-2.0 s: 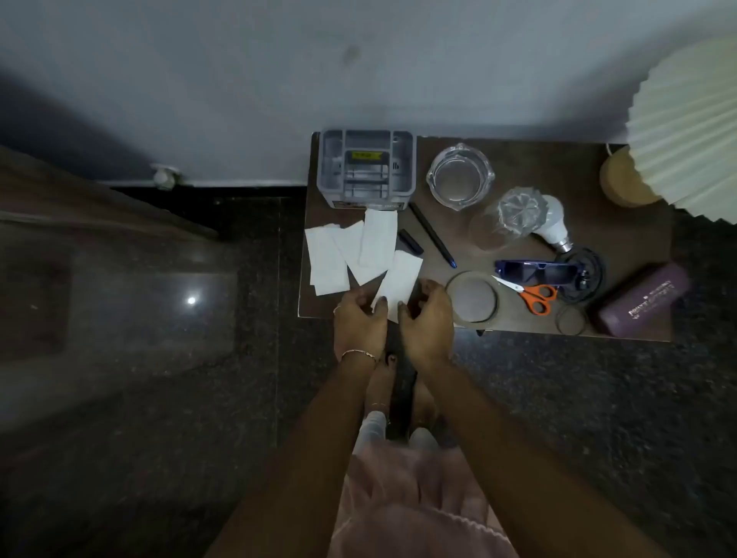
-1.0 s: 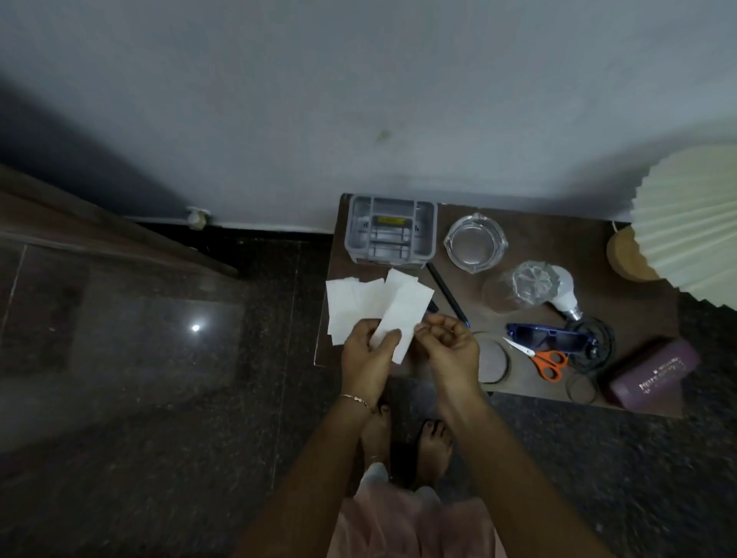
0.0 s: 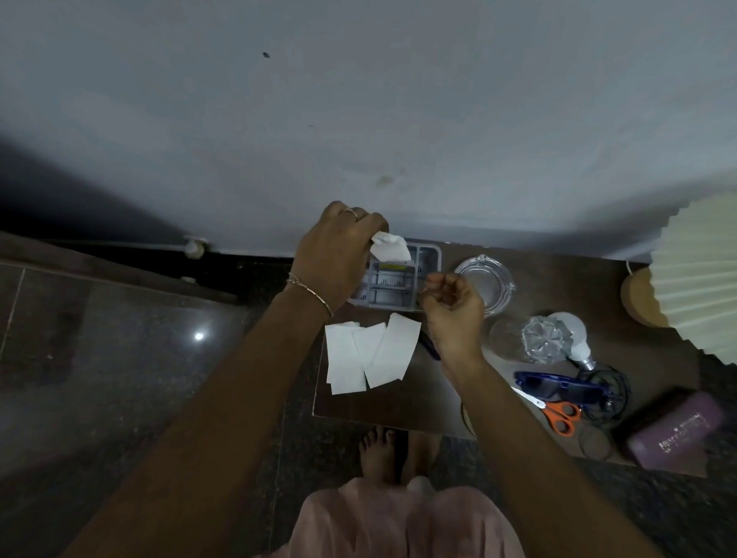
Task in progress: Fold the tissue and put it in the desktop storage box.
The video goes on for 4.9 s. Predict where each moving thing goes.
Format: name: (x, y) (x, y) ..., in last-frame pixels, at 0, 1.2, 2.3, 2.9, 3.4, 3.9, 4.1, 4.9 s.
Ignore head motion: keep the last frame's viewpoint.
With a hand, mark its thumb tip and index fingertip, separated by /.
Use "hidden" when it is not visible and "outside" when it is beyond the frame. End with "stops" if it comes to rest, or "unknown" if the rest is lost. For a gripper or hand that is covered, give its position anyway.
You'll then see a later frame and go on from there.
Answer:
folded white tissue: (395, 347) (395, 347) (402, 342) (403, 359) (409, 351) (414, 264) (409, 238) (393, 247)
left hand: (359, 239)/(377, 231) (386, 246)/(397, 239) (394, 363)/(381, 340) (398, 372)/(392, 366) (396, 356)/(394, 346) (390, 285)/(385, 275) (382, 257)/(383, 242) (383, 252)/(379, 245)
right hand: (424, 296)/(430, 277) (403, 261)/(406, 238) (402, 360)/(422, 345) (400, 375)/(410, 362) (416, 340)/(421, 314) (439, 253)/(432, 241) (433, 222)/(423, 213) (412, 241)/(407, 230)

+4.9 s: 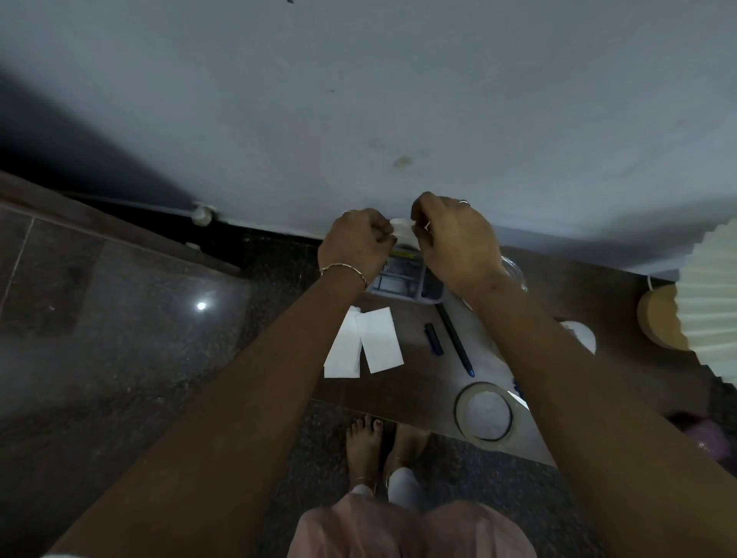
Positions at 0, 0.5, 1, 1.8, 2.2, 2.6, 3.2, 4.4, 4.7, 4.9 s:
folded white tissue: (380, 339) (380, 339) (377, 340) (391, 354) (386, 353) (411, 293) (392, 256) (387, 261) stops
folded white tissue: (344, 349) (344, 349) (344, 349) (344, 349) (344, 349) (344, 349) hidden (350, 335) (355, 337) (359, 336)
left hand: (393, 237)/(390, 229) (354, 248)/(349, 240) (367, 365)/(367, 354) (380, 366)/(379, 363) (379, 357)/(376, 341) (389, 309)/(383, 295) (372, 285)/(369, 272) (346, 353)/(335, 337) (351, 350)/(344, 340) (356, 346)/(345, 343)
right hand: (425, 228)/(421, 217) (421, 260)/(432, 264) (383, 362)/(404, 339) (388, 371)/(398, 358) (387, 366)/(407, 359) (428, 305)/(435, 297) (417, 252)/(397, 235) (353, 355)/(371, 334) (358, 347)/(361, 338) (361, 347)/(367, 345)

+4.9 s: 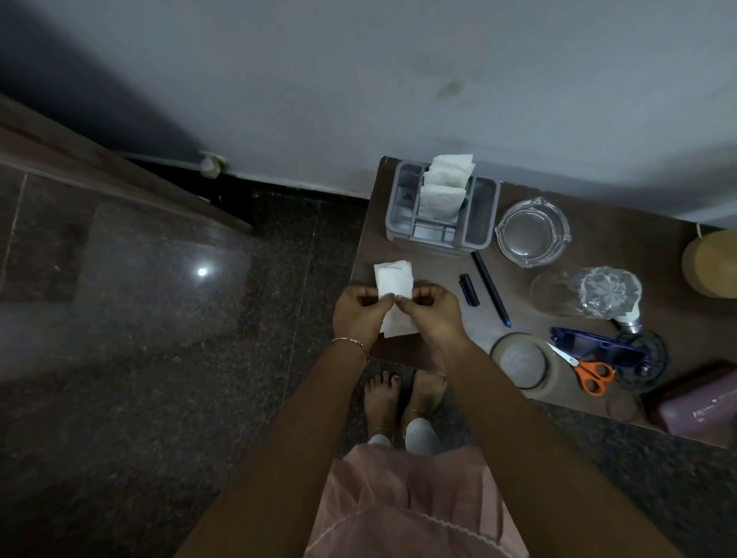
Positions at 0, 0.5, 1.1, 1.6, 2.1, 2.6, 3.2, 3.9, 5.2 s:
folded white tissue: (396, 285) (416, 288) (467, 194) (441, 206) stops
folded white tissue: (398, 322) (398, 322) (398, 322) (398, 322) (398, 322) (409, 295) (434, 283) (471, 219) (433, 222)
left hand: (391, 296)/(379, 294) (398, 293)/(396, 280) (405, 277)/(400, 265) (401, 291)/(395, 282) (389, 294)/(372, 280) (402, 300)/(385, 293) (418, 287)/(419, 286) (423, 262)/(417, 244) (521, 285)/(522, 273)
right hand: (396, 298)/(402, 295) (413, 314)/(429, 263) (508, 177)/(489, 168) (464, 198)/(451, 191) (485, 233)/(495, 227) (403, 314)/(422, 284) (426, 301)/(436, 289) (499, 209)/(472, 196) (578, 301)/(633, 254)

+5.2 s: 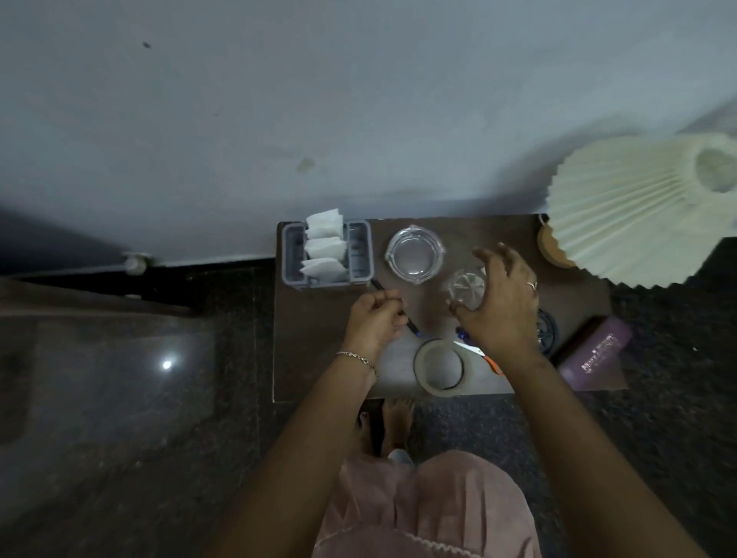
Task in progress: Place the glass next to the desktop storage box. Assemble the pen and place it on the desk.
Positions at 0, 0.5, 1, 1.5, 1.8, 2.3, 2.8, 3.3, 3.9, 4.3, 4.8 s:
clear drinking glass: (469, 290) (464, 295) (460, 254) (431, 233) (433, 238) (427, 242) stops
dark pen with blue tip: (401, 313) (401, 313) (401, 313) (401, 313) (401, 313) (401, 313) (401, 313) (401, 313) (397, 302) (419, 317) (454, 324)
dark blue pen cap: (380, 315) (380, 315) (380, 315) (380, 315) (380, 315) (380, 315) (380, 315) (380, 315) (381, 315) (372, 333) (385, 345)
left hand: (399, 302)/(399, 292) (440, 315)/(440, 314) (454, 247)/(451, 258) (452, 259)/(429, 209) (445, 267)/(430, 216) (434, 272)/(424, 220) (419, 268)/(404, 216) (350, 325)/(350, 327) (387, 309)/(370, 309) (380, 333)/(375, 332) (395, 344)/(393, 339)
right hand: (449, 302)/(475, 255) (450, 307)/(470, 271) (475, 264)/(495, 254) (416, 271)/(443, 232) (412, 273)/(439, 238) (412, 273)/(434, 245) (421, 289)/(453, 260) (416, 317)/(414, 308) (407, 316)/(408, 305) (425, 333)/(425, 326) (445, 322)/(446, 324)

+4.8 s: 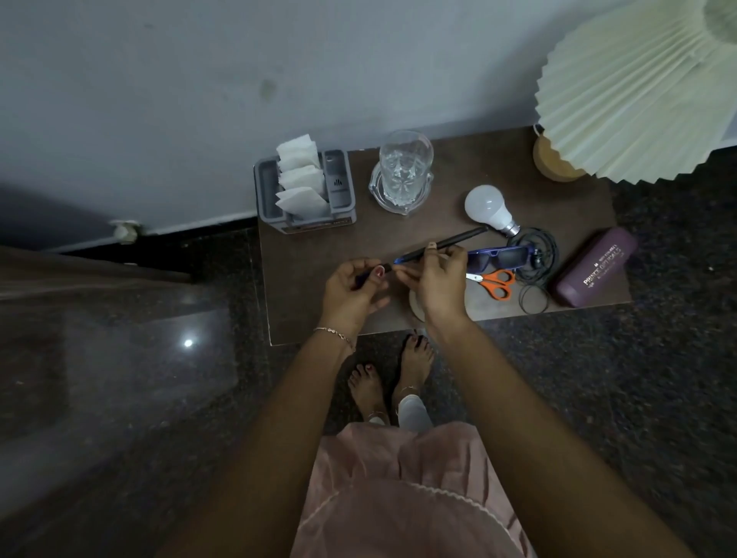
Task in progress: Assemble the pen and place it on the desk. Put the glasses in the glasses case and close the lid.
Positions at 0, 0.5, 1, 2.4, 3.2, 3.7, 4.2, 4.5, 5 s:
dark pen with blue tip: (441, 244) (426, 232) (415, 238) (389, 263) (381, 267) stops
dark blue pen cap: (371, 273) (367, 263) (375, 262) (367, 281) (357, 287) stops
roll of tape: (418, 305) (418, 305) (418, 305) hidden (422, 287) stops
orange-handled scissors: (489, 282) (489, 282) (489, 282) (489, 282) (489, 282) (504, 288) (570, 289) stops
blue sunglasses: (499, 258) (499, 258) (499, 258) (499, 258) (499, 258) (499, 258) (502, 255) (505, 252) (514, 246)
left hand: (382, 272)/(378, 266) (383, 262)/(378, 254) (392, 259)/(387, 254) (368, 289)/(363, 282) (411, 299)/(398, 281) (442, 293)/(425, 268) (482, 264)/(478, 248) (488, 262)/(489, 251) (511, 264)/(502, 258)
right hand: (432, 244)/(433, 247) (417, 234)/(423, 239) (399, 246)/(400, 253) (400, 271)/(398, 266) (445, 305)/(446, 289) (500, 300)/(497, 278) (525, 265)/(527, 240) (527, 261)/(525, 244) (605, 277)/(624, 266)

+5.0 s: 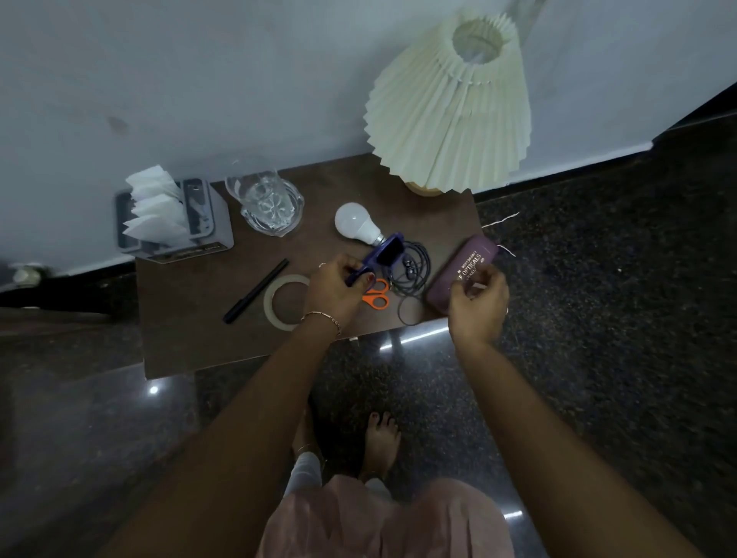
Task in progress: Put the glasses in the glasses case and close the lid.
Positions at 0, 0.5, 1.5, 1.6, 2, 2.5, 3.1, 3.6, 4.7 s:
blue sunglasses: (377, 259) (364, 265) (342, 269) (342, 269) (342, 269) (342, 269) (342, 269) (342, 269) (356, 255)
purple glasses case: (463, 272) (464, 269) (413, 263) (407, 268) (372, 280) (347, 265) (337, 272) (300, 288) (282, 268)
left hand: (370, 275)/(361, 271) (348, 274)/(346, 270) (402, 247)/(417, 258) (390, 255)/(410, 261) (353, 270)/(378, 266) (342, 269)/(355, 264) (334, 269)/(353, 266) (286, 289)/(302, 275) (265, 268)/(278, 264)
right hand: (456, 282)/(475, 270) (429, 271)/(481, 272) (400, 286)/(413, 265) (395, 283)/(406, 271) (355, 292)/(373, 286) (325, 293)/(366, 273) (325, 316)/(323, 283) (380, 288)/(373, 273) (370, 256)/(369, 249)

